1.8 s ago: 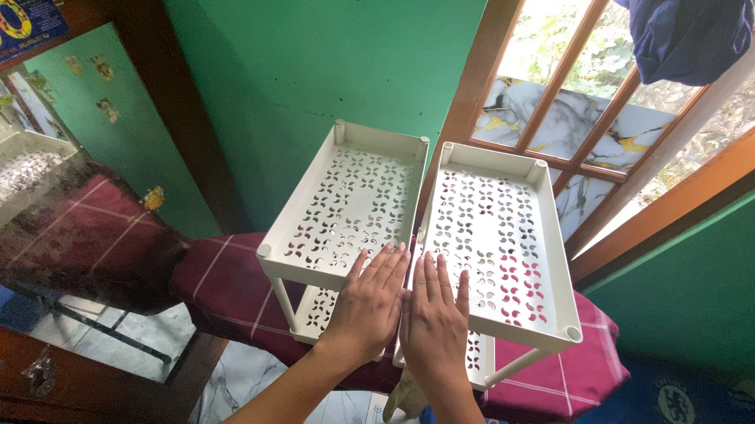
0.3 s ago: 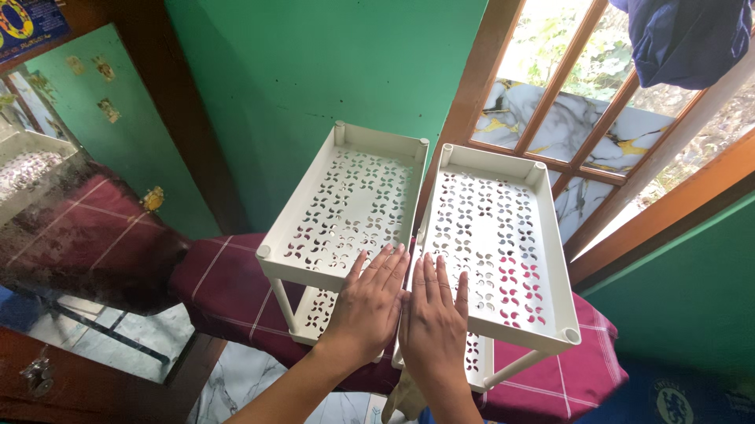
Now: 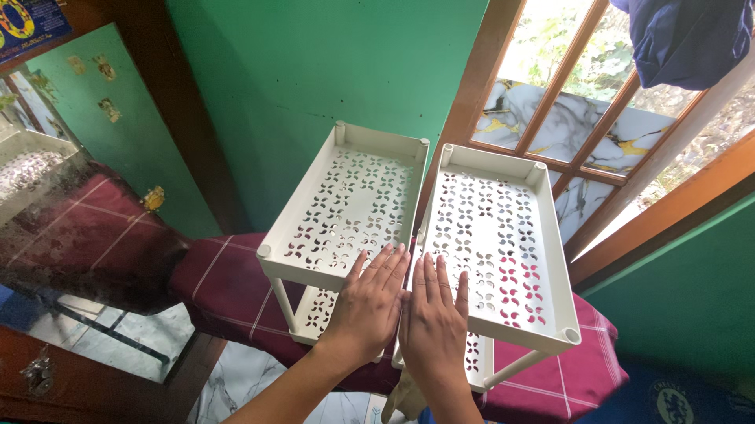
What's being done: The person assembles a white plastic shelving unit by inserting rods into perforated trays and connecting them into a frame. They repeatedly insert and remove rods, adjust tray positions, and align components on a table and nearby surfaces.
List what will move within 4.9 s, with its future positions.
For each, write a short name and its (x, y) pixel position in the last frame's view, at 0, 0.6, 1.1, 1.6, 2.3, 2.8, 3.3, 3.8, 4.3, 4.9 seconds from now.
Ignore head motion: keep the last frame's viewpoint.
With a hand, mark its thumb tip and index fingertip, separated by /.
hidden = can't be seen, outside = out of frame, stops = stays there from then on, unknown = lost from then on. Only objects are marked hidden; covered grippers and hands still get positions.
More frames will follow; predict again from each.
beige cloth: (403, 397) (403, 397) (403, 397) (403, 397) (435, 349) (449, 357) outside (580, 387) (547, 375) (562, 391)
left hand: (401, 295)/(403, 253) (403, 294)/(408, 252) (421, 349)/(435, 303) (453, 395)/(465, 352) (415, 401)/(424, 368) (426, 391)/(435, 357) outside/(531, 419) (562, 407)/(580, 378) (545, 407)/(546, 374) (499, 343)/(527, 309)
right hand: (408, 295)/(423, 263) (407, 296)/(424, 261) (430, 349)/(443, 305) (460, 384)/(480, 351) (424, 388)/(434, 359) (431, 396)/(443, 361) outside (577, 392)/(588, 395) (546, 367)/(554, 353) (523, 342)/(566, 313)

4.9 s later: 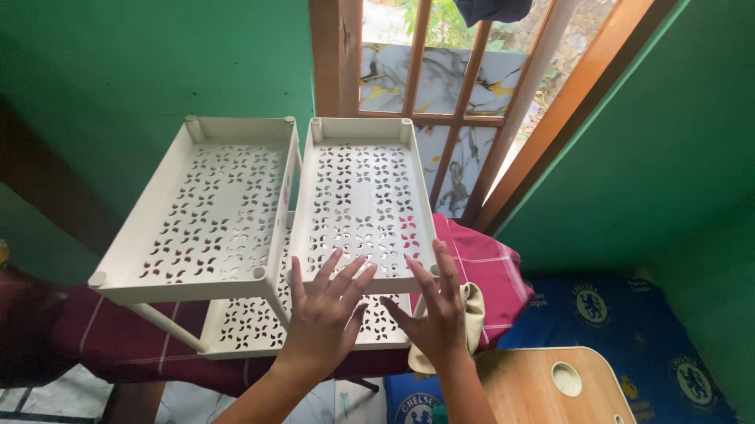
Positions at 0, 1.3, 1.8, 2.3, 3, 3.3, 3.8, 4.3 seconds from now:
white two-tier plastic rack: (362, 221) (628, 266) outside outside outside outside outside hidden
left hand: (361, 308)/(373, 268) (551, 409)/(638, 407) outside outside outside outside outside (415, 396)/(423, 339)
right hand: (386, 298)/(410, 260) outside outside outside outside outside outside (417, 387)/(434, 344)

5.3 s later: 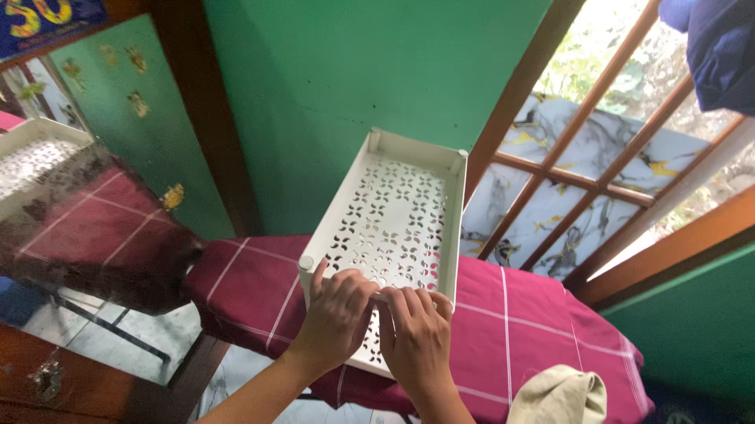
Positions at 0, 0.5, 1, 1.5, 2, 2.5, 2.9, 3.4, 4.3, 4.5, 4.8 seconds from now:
white two-tier plastic rack with cartoon stickers: (389, 236) (443, 251) (443, 263) (443, 279) (454, 280) (470, 282) (466, 282) (464, 283) (459, 290) stops
white plastic rod: (334, 301) (340, 304) (375, 302) (399, 316) (414, 323) (424, 335) (423, 335) (422, 335) (444, 344) stops
white plastic rod: (421, 355) (420, 367) (408, 362) (400, 358) (388, 350) (399, 353) (395, 350) (395, 352) hidden hidden hidden
left hand: (372, 305)/(376, 285) (445, 325)/(461, 312) (507, 371)/(525, 357) (507, 414)/(523, 397) (518, 411)/(539, 403) (513, 386)/(505, 372) (506, 388)/(499, 371) (511, 392)/(499, 369) (367, 315)/(385, 285) stops
right hand: (382, 303)/(386, 294) (462, 326)/(471, 319) (497, 373)/(515, 363) (487, 407)/(504, 382) (498, 412)/(502, 398) (521, 405)/(552, 378) (500, 387)/(516, 351) (512, 385)/(518, 356) (383, 328)/(386, 302) (374, 316)/(378, 300) (374, 318)/(381, 306)

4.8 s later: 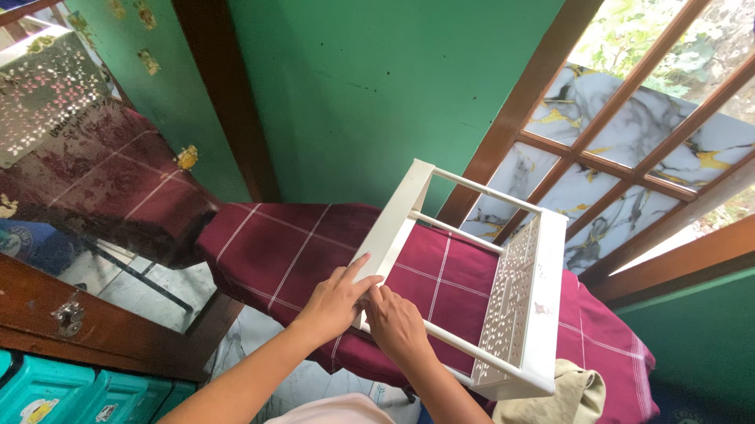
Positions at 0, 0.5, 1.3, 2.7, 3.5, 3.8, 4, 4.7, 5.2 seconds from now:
white plastic rod: (441, 334) (444, 334) (444, 333) (423, 292) (433, 287) (426, 289) stops
white plastic rod: hidden hidden (445, 364) (449, 368) (449, 368) (449, 368) (428, 360) stops
left hand: (358, 305)/(380, 278) (357, 303)/(381, 277) (353, 311)/(379, 281) (419, 307)/(423, 285) (414, 334)/(420, 317) (401, 347)/(411, 333) (376, 333)/(375, 313) (371, 310)/(377, 287) (352, 340)/(372, 324)
right hand: (367, 304)/(376, 292) (369, 306)/(375, 289) (361, 312)/(379, 298) (416, 321)/(419, 302) (415, 332)/(421, 310) (405, 339)/(411, 318) (373, 344)/(379, 325) (362, 333)/(369, 327) (369, 336)/(371, 329)

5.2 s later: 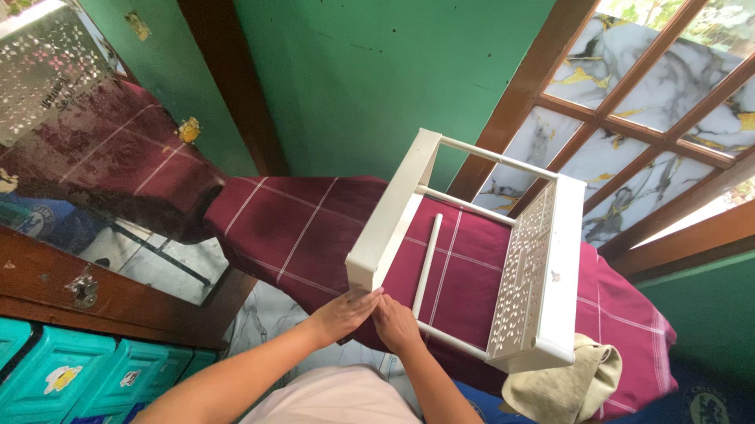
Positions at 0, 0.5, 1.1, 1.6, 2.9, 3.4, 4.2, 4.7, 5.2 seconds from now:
white two-tier plastic rack with cartoon stickers: (466, 247) (471, 246) (466, 249) (462, 253) (463, 249) (463, 249) (463, 249) (464, 245) (463, 217)
white plastic rod: (434, 333) (442, 333) (441, 335) (422, 334) (454, 286) (440, 258) (469, 267) stops
left hand: (358, 313)/(377, 297) (371, 299)/(374, 290) (379, 321)/(382, 313) (485, 367)/(483, 358) (455, 240)/(470, 241) (425, 279)/(424, 265) (440, 325)/(441, 275) (385, 258)/(383, 213) (365, 254)/(362, 220)
right hand: (375, 309)/(377, 302) (376, 311)/(382, 305) (434, 365)/(443, 360) (500, 359)/(544, 370) (431, 319)/(441, 299) (424, 285)/(439, 271) (446, 324)/(483, 303) (526, 328)/(568, 325) (520, 327)/(572, 322)

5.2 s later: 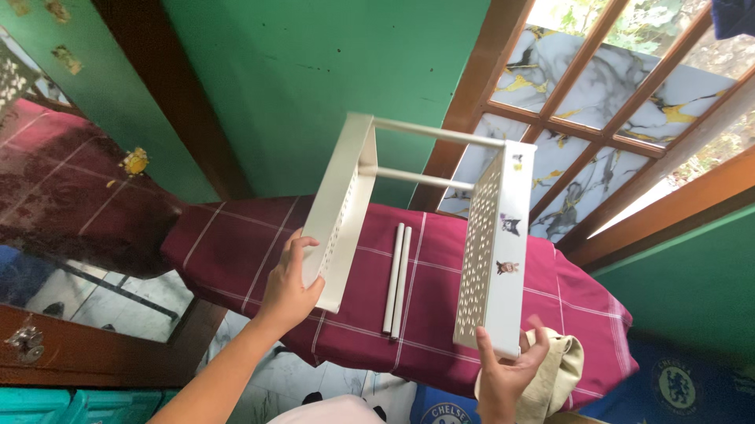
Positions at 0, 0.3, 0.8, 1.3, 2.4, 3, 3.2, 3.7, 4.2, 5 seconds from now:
white two-tier plastic rack with cartoon stickers: (415, 230) (418, 219) (423, 228) (419, 241) (414, 249) (415, 249) (416, 248) (420, 249) (409, 249) (407, 248)
left hand: (319, 277)/(312, 243) (314, 291)/(305, 268) (332, 306)/(319, 289) (328, 323)/(301, 292) (511, 316)/(506, 301) (513, 321)/(507, 303) (515, 324)/(504, 304) (507, 336)/(486, 287) (510, 188)/(504, 172) (506, 190)/(502, 174)
right hand: (480, 334)/(528, 322) (461, 345)/(489, 325) (453, 341)/(478, 337) (452, 354)/(472, 349) (513, 315)/(522, 276) (511, 315)/(520, 276) (511, 317)/(521, 277) (531, 357)/(535, 286) (507, 199)/(519, 172) (512, 195)/(509, 174)

